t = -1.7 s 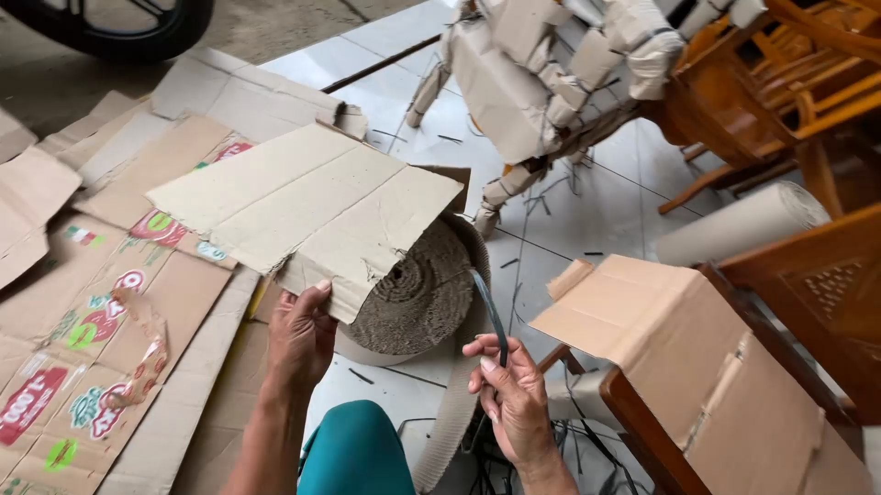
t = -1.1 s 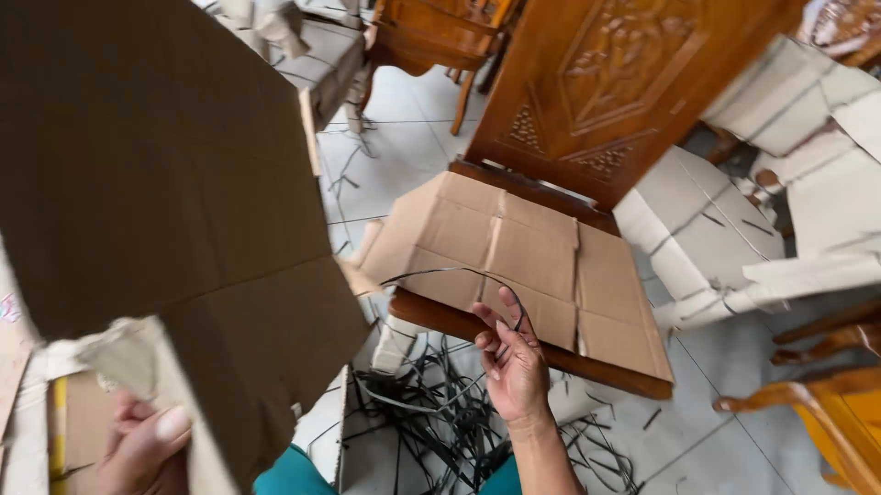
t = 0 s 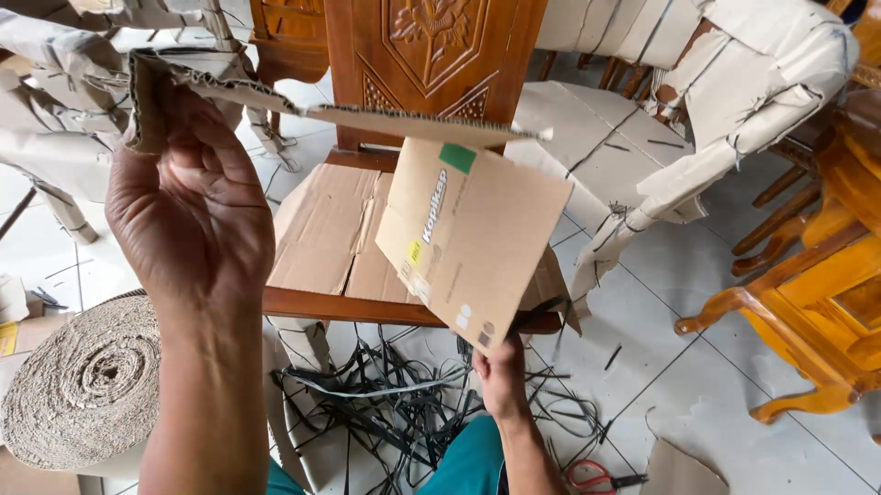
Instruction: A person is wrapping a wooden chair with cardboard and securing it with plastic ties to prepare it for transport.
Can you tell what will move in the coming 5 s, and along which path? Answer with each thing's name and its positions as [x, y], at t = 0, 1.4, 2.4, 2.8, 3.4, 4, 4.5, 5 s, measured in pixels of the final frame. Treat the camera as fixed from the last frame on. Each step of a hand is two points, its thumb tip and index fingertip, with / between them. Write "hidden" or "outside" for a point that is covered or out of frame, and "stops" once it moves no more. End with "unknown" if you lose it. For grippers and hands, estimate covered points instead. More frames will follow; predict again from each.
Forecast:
pale beige cardboard sheet: [413, 179] [256, 379] [554, 205] [558, 212] [552, 203] [471, 217] [402, 185] [335, 171]
brown cardboard sheet: [351, 241] [351, 241] [351, 241] [351, 241] [351, 241] [351, 241] [351, 241] [499, 252]
black plastic strap: [537, 313] [444, 328] [477, 365] [479, 366] [484, 389] [473, 407] [483, 431] [569, 299]
left hand: [155, 121]/[158, 78] [92, 366]/[107, 378] [281, 299]/[260, 288] [285, 306]/[259, 292] [416, 282]/[457, 303] [383, 280]/[368, 261] [328, 251]/[314, 239] [233, 207]/[231, 198]
right hand: [497, 343]/[478, 318] [406, 380]/[408, 338] [571, 296]/[563, 315] [581, 307]/[573, 326] [554, 329]/[545, 337] [506, 317]/[499, 335] [505, 329]/[492, 355] [576, 303]/[574, 292]

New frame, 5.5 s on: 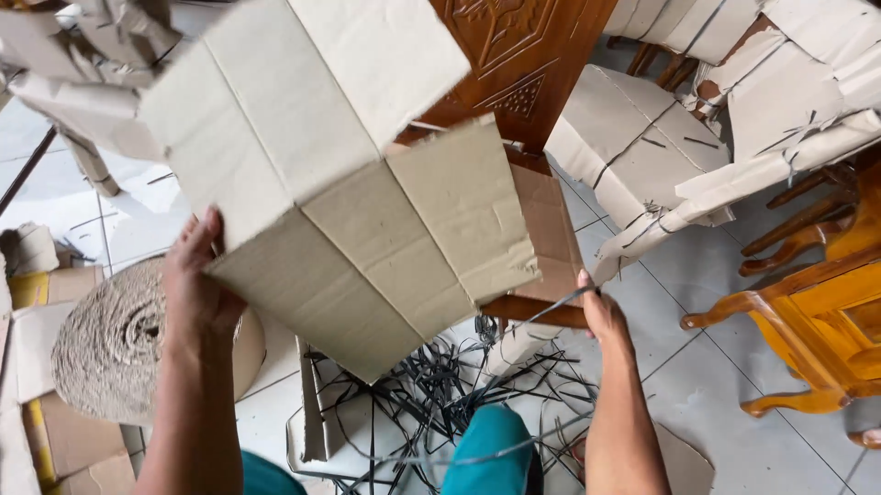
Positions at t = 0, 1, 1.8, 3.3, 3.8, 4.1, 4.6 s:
pale beige cardboard sheet: [337, 186] [276, 148] outside outside outside outside outside
brown cardboard sheet: [544, 234] [556, 123] outside outside outside outside outside
black plastic strap: [571, 296] [647, 157] outside outside outside outside outside
left hand: [206, 208]/[220, 211] [75, 241]/[102, 231] outside outside outside outside outside
right hand: [585, 270]/[582, 301] [649, 182]/[645, 188] outside outside outside outside outside

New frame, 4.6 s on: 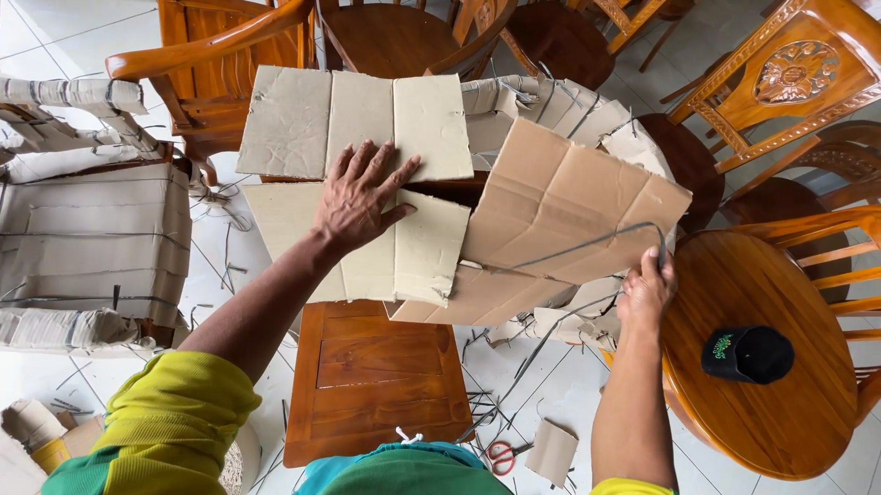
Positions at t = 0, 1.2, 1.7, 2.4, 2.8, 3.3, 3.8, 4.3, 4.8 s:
pale beige cardboard sheet: [358, 186] [366, 174] [358, 179] [364, 184] [345, 201] [349, 220] [335, 217] [317, 223] [318, 228]
brown cardboard sheet: [551, 227] [561, 260] [568, 264] [574, 265] [596, 275] [571, 290] [503, 229] [475, 214] [467, 223]
black plastic strap: [654, 231] [665, 271] [673, 281] [677, 282] [697, 307] [675, 316] [603, 209] [570, 164] [564, 172]
left hand: [412, 210]/[419, 157] [396, 170]/[359, 104] [303, 134]/[225, 113] [277, 168]/[259, 169] [254, 209]/[237, 207] [264, 238]/[253, 234] [269, 233]/[256, 229] [262, 234]/[248, 230] [274, 224]/[243, 208]
right hand: [656, 246]/[653, 249] [668, 286]/[668, 286] [673, 296]/[674, 297] [679, 300]/[680, 303] [698, 322]/[702, 326] [673, 328]/[677, 337] [607, 230]/[603, 231] [573, 188]/[565, 189] [565, 196]/[557, 196]

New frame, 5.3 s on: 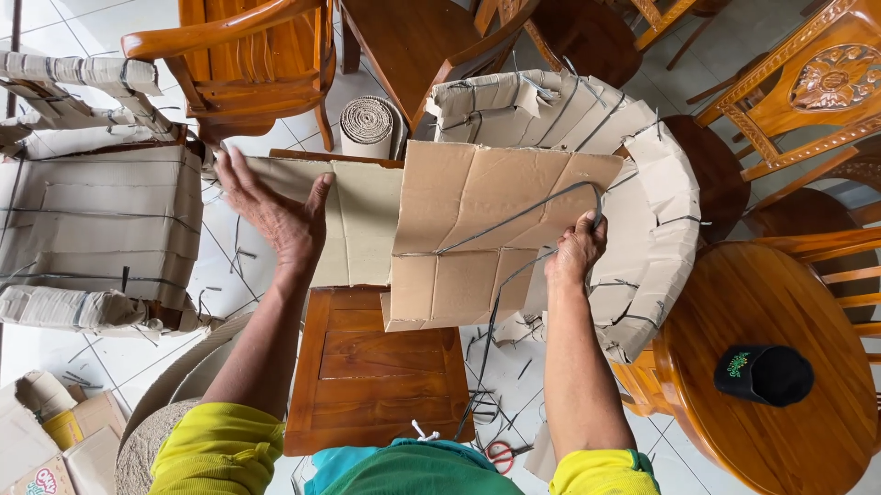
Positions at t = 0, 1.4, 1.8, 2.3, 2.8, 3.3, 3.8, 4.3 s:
brown cardboard sheet: [489, 231] [491, 192] [488, 163] [468, 186] [469, 200] [465, 219] [447, 216] [447, 214]
black plastic strap: [595, 188] [609, 157] [619, 136] [589, 113] [484, 141] [478, 144] [471, 145] [464, 146]
left hand: [336, 172]/[246, 148] [356, 125]/[339, 132] [366, 125]/[345, 130] [394, 159]/[348, 135] [398, 165]/[352, 135] [406, 170]/[363, 133] [394, 182]/[380, 131] [392, 188]/[399, 126]
right hand: [593, 212]/[584, 212] [607, 185]/[604, 185] [604, 158]/[611, 160] [572, 138]/[586, 132] [473, 193]/[489, 128] [465, 206]/[486, 150] [471, 188]/[486, 158] [469, 187]/[483, 157]

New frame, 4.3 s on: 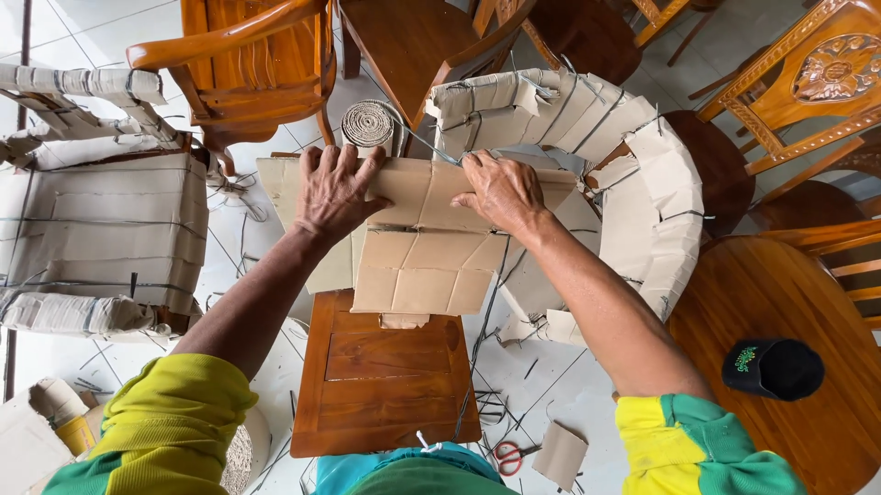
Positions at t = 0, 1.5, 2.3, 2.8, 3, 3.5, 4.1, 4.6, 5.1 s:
pale beige cardboard sheet: [328, 247] [298, 232] [321, 247] [322, 246] [308, 241] [286, 240] [300, 241] [310, 245] [306, 248]
brown cardboard sheet: [438, 231] [435, 233] [433, 248] [432, 251] [428, 249] [420, 250] stops
black plastic strap: [452, 159] [464, 168] [469, 180] [452, 173] [442, 171] [463, 171] [468, 174] [466, 169] [460, 170]
left hand: [381, 206]/[382, 145] [386, 220]/[379, 162] [301, 198]/[261, 194] [279, 194]/[262, 204] [260, 186]/[245, 197] [208, 193]/[185, 198] [235, 179]/[180, 170] [330, 193]/[305, 187] [333, 204]/[318, 194]
right hand: [459, 201]/[472, 169] [483, 212]/[486, 175] [476, 220]/[489, 188] [464, 221]/[474, 191] [461, 219]/[473, 189] [478, 219]/[491, 196] stops

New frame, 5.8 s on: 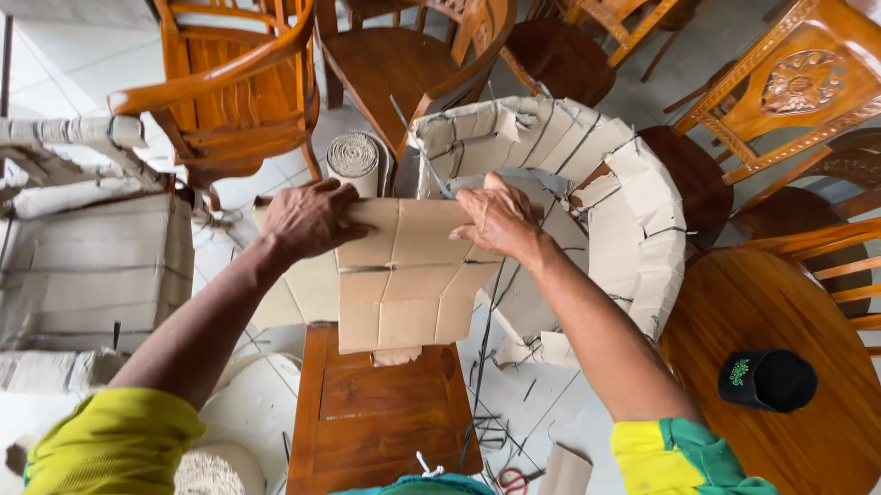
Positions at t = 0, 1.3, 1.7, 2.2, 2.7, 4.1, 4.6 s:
brown cardboard sheet: [413, 268] [420, 264] [423, 265] [451, 254] [449, 258] [438, 259] [439, 261]
black plastic strap: [447, 190] [527, 208] [536, 213] [574, 199] [566, 192] [514, 195] [550, 200]
right hand: [457, 233]/[472, 212] [516, 212]/[526, 196] [516, 210]/[521, 208] [561, 202]/[557, 203] [505, 216]/[550, 200] [480, 211]/[495, 203] [525, 212]/[548, 193]

